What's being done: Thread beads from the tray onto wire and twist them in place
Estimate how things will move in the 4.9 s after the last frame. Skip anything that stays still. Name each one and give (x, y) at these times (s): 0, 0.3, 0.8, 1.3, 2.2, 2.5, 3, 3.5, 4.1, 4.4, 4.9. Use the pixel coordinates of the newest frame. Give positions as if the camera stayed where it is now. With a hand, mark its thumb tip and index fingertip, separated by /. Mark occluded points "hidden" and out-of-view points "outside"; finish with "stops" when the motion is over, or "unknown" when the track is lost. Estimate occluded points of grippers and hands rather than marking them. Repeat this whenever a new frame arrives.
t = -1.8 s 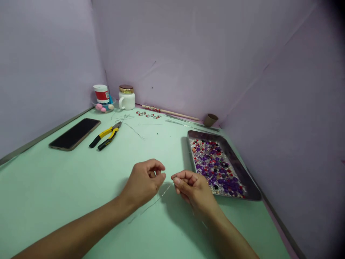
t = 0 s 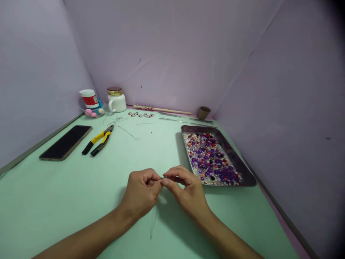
thin silver wire with clear beads: (162, 181) (167, 179) (169, 178) (170, 179) (165, 179) (164, 181) (165, 177) (165, 176) (165, 182) (168, 180) (166, 177)
left hand: (165, 180)/(161, 188) (166, 178)/(165, 185) (165, 178)/(166, 175) (169, 178)/(168, 178) (166, 179)/(165, 183) (167, 184)/(165, 184) (167, 179)/(163, 179) (167, 178)/(162, 177) (163, 186)/(161, 183) (168, 184)/(166, 186) (168, 178)/(165, 184)
right hand: (165, 179)/(164, 178) (170, 174)/(168, 175) (171, 170)/(170, 172) (173, 172)/(170, 173) (167, 173)/(166, 175) (164, 176)/(166, 180) (165, 174)/(165, 176) (164, 177)/(166, 176) (165, 176)/(167, 181) (166, 173)/(170, 179) (165, 174)/(167, 178)

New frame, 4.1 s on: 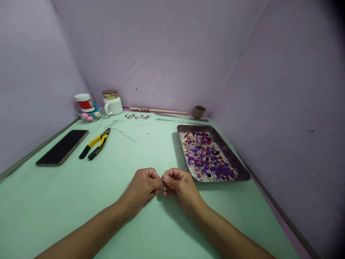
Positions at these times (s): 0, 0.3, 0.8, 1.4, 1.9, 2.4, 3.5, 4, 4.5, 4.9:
thin silver wire with clear beads: (162, 181) (164, 180) (163, 176) (161, 178) (162, 175) (163, 176) (161, 173) (160, 173) (154, 167) (154, 167)
left hand: (160, 185)/(159, 183) (165, 183)/(163, 185) (165, 177)/(162, 183) (163, 179)/(162, 191) (162, 176)/(159, 187) (163, 178)/(164, 189) (161, 173)/(160, 182) (160, 172)/(159, 180) (153, 165)/(152, 171) (153, 167)/(153, 174)
right hand: (161, 175)/(164, 180) (163, 173)/(166, 178) (162, 173)/(164, 177) (161, 174)/(163, 178) (161, 175)/(162, 177) (163, 175)/(165, 178) (164, 181)/(168, 180) (164, 186)/(168, 180) (161, 181)/(164, 183) (160, 185)/(158, 182)

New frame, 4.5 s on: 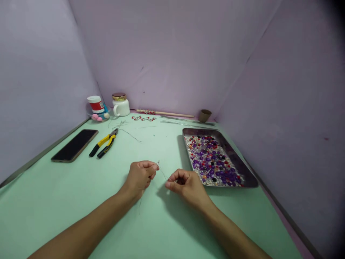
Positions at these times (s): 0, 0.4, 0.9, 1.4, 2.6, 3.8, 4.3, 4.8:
thin silver wire with clear beads: (160, 168) (159, 168) (164, 171) (164, 174) (168, 177) stops
left hand: (159, 166)/(157, 171) (159, 167)/(158, 174) (162, 172)/(159, 184) (166, 174)/(165, 180) (170, 177)/(165, 188) (170, 174)/(165, 183) (169, 176)/(167, 182) (170, 177)/(166, 180)
right hand: (166, 182)/(169, 184) (165, 186)/(163, 182) (172, 179)/(171, 184) (168, 184)/(167, 190) (169, 175)/(166, 177) (169, 175)/(167, 175) (171, 176)/(170, 178) (170, 175)/(170, 178)

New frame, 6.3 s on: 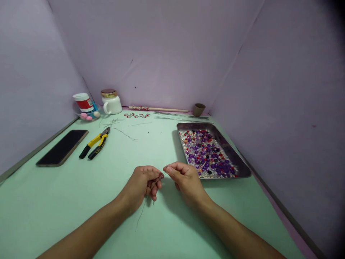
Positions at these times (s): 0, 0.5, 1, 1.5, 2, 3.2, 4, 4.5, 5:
thin silver wire with clear beads: (163, 173) (161, 176) (161, 180) (174, 165) (173, 172) (160, 185) (160, 174) stops
left hand: (160, 174)/(162, 178) (156, 174)/(159, 175) (156, 173)/(159, 173) (169, 190)/(168, 201) (150, 179)/(147, 189) (160, 189)/(158, 186) (161, 177)/(158, 178) (162, 172)/(159, 173) (162, 174)/(159, 175)
right hand: (165, 168)/(164, 172) (164, 171)/(164, 176) (164, 177)/(166, 181) (180, 159)/(176, 161) (176, 166)/(176, 171) (161, 184)/(161, 191) (165, 173)/(163, 179) (162, 176)/(164, 184) (163, 188)/(165, 192)

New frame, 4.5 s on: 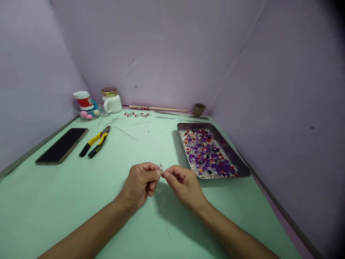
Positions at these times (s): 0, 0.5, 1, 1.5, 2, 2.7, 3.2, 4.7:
thin silver wire with clear beads: (161, 171) (161, 172) (162, 175) (161, 173) (164, 179) (167, 183) (160, 174) (169, 137)
left hand: (163, 171)/(160, 172) (163, 173)/(160, 174) (164, 176)/(161, 176) (163, 175)/(159, 174) (166, 183)/(162, 186) (168, 187)/(164, 190) (161, 173)/(158, 174) (171, 137)/(166, 142)
right hand: (163, 175)/(164, 183) (163, 187)/(165, 191) (169, 190)/(170, 190) (162, 191)/(164, 193) (165, 174)/(167, 184) (165, 176)/(171, 182) (166, 178)/(168, 183) (216, 146)/(211, 149)

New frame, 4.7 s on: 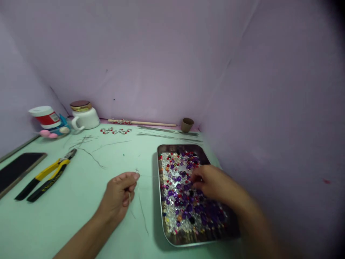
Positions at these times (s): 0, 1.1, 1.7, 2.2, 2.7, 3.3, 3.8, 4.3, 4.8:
right hand: (198, 184)/(193, 186) (206, 188)/(201, 190) (204, 190)/(200, 193) (204, 185)/(199, 186) (199, 202)/(193, 204) (202, 186)/(199, 189) (201, 189)/(194, 192) (204, 202)/(198, 201) (203, 194)/(197, 196)

